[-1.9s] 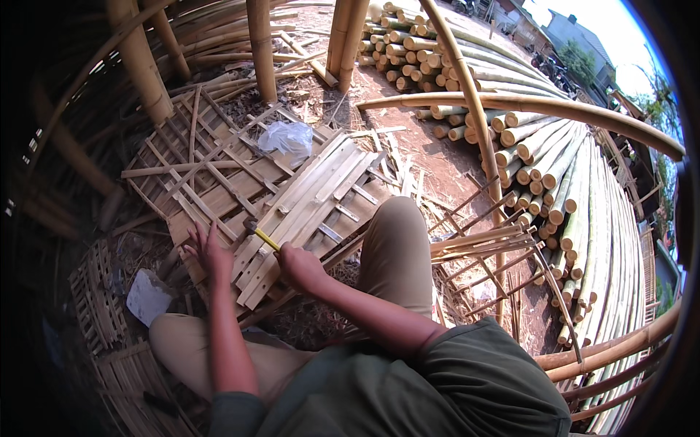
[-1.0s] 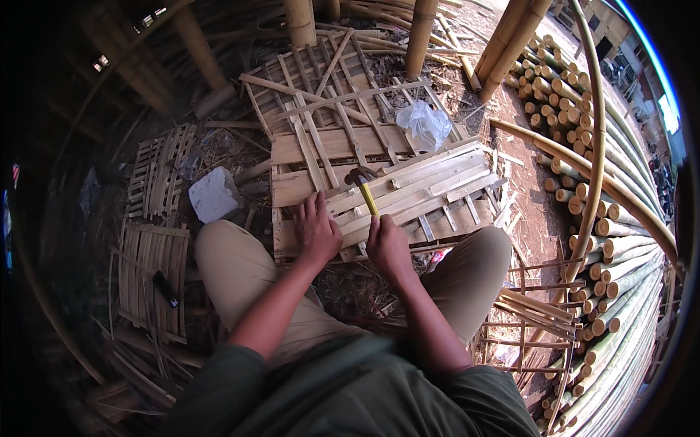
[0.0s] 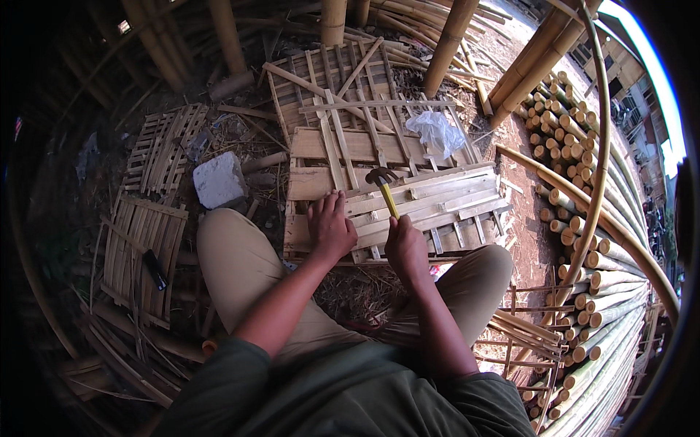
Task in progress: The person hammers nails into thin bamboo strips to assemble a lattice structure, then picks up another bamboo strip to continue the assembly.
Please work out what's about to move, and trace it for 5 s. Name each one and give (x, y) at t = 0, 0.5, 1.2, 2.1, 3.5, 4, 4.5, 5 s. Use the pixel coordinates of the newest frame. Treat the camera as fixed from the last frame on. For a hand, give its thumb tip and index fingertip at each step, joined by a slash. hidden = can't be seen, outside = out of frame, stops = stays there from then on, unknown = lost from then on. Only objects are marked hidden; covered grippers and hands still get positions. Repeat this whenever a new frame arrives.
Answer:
claw hammer with yellow and black handle: (389, 201) (389, 204) (399, 180) (390, 181) (392, 162) (392, 175) (393, 193) (392, 193)
left hand: (346, 219)/(340, 192) (351, 210)/(343, 193) (360, 194)/(337, 202) (346, 176)/(329, 197) (353, 228)/(329, 201) (344, 224)/(332, 200) stops
right hand: (392, 220)/(399, 231) (392, 222)/(401, 232) (407, 188)/(416, 191) (395, 189)/(405, 192) (399, 170)/(406, 174) (398, 175)/(408, 185) (401, 179)/(413, 196) (401, 178)/(414, 192)

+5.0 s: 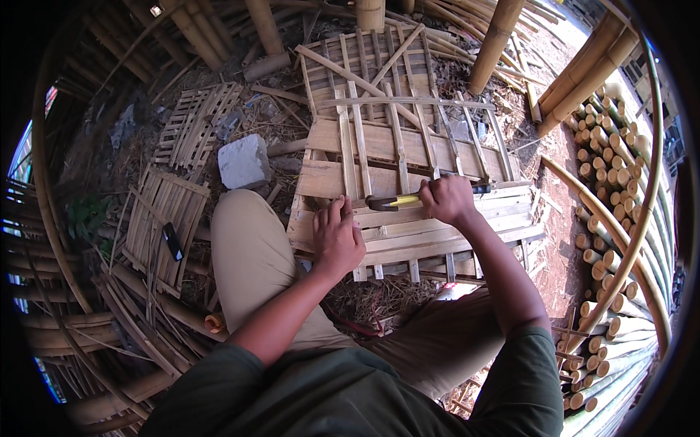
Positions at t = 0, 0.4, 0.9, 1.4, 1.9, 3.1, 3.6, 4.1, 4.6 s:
claw hammer with yellow and black handle: (411, 199) (412, 203) (414, 192) (418, 189) (412, 193) (436, 214) (407, 202) (395, 201) (395, 201)
right hand: (422, 183)/(437, 200) (422, 185)/(439, 199) (426, 177)/(436, 189) (429, 174)/(440, 189) (424, 177)/(433, 188) (428, 220)/(418, 237) (399, 216)/(413, 198) (390, 217)/(410, 197) (390, 217)/(409, 198)

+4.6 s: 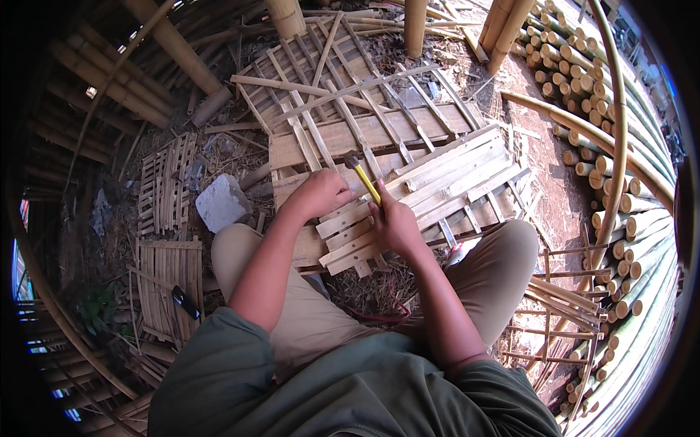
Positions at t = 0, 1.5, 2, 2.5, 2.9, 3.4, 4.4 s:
claw hammer with yellow and black handle: (371, 189) (367, 191) (366, 190) (367, 191) (366, 190) (367, 190) (389, 216)
left hand: (353, 195)/(339, 196) (357, 202)/(334, 199) (358, 200)/(333, 203) (356, 199)/(337, 201) (355, 199)/(337, 198) (351, 195)/(336, 197) (324, 170)/(313, 147)
right hand: (371, 206)/(383, 181) (370, 209)/(384, 181) (370, 208)/(381, 180) (370, 208)/(383, 182) (371, 208)/(382, 181) (371, 208)/(384, 182) (396, 235)/(404, 242)

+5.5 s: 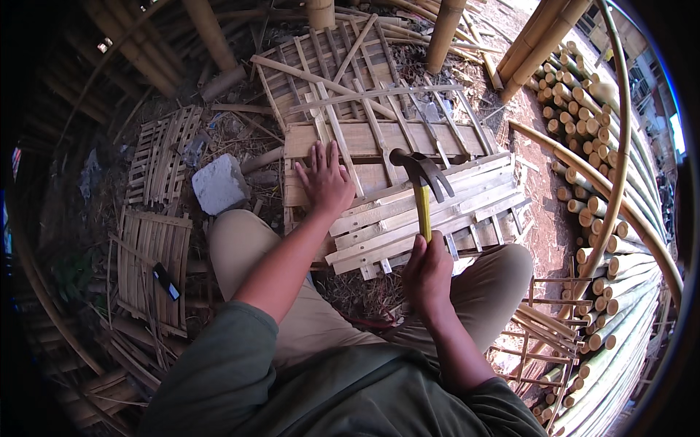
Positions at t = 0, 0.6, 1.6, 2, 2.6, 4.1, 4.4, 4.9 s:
claw hammer with yellow and black handle: (423, 213) (392, 230) (395, 227) (418, 204) (388, 221) (407, 216) (406, 191) (414, 187)
left hand: (340, 169)/(330, 142) (340, 168)/(329, 143) (340, 167)/(326, 142) (341, 163)/(327, 142) (373, 143)/(402, 134) (356, 163)/(346, 139) (346, 168)/(337, 143) (337, 171)/(326, 144)
right hand: (412, 237)/(418, 246) (394, 251)/(403, 261) (399, 251)/(406, 261) (417, 229)/(420, 241) (399, 245)/(413, 255) (392, 212)/(391, 209) (394, 196)/(387, 189) (381, 205)/(386, 192)

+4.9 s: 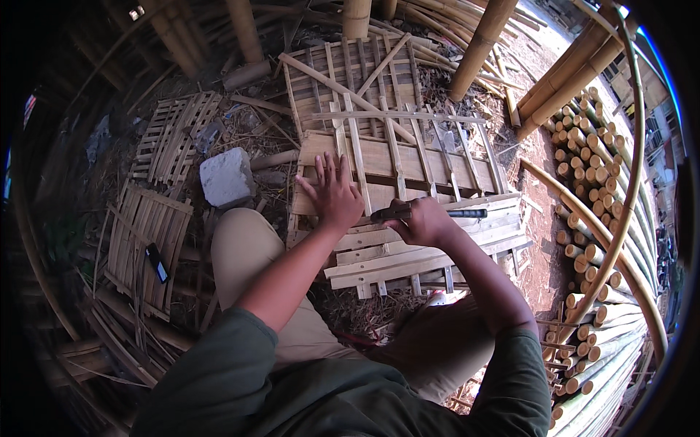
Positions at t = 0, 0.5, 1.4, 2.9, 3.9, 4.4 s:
claw hammer with yellow and black handle: (421, 213) (418, 206) (400, 234) (428, 241) (421, 254) (403, 259)
right hand: (385, 225)/(392, 213) (382, 225)/(392, 212) (391, 232)/(385, 227) (414, 221)/(411, 229) (412, 274)/(414, 270) (401, 285)/(405, 291)

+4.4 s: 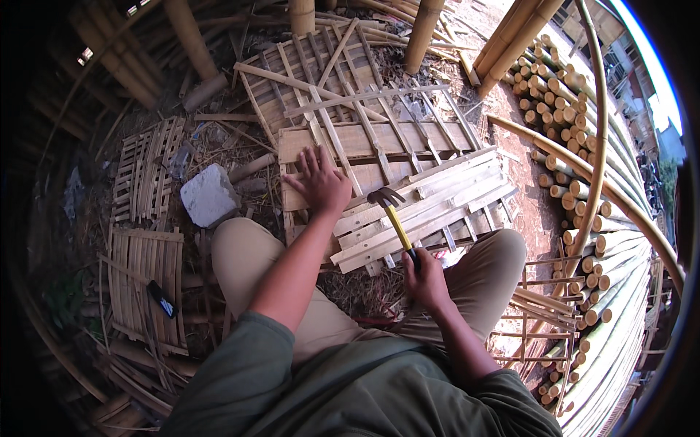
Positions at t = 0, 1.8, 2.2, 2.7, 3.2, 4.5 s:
right hand: (405, 256)/(410, 261) (394, 259)/(401, 268) (396, 256)/(400, 267) (395, 253)/(399, 265) (399, 247)/(399, 266) (400, 243)/(402, 262)

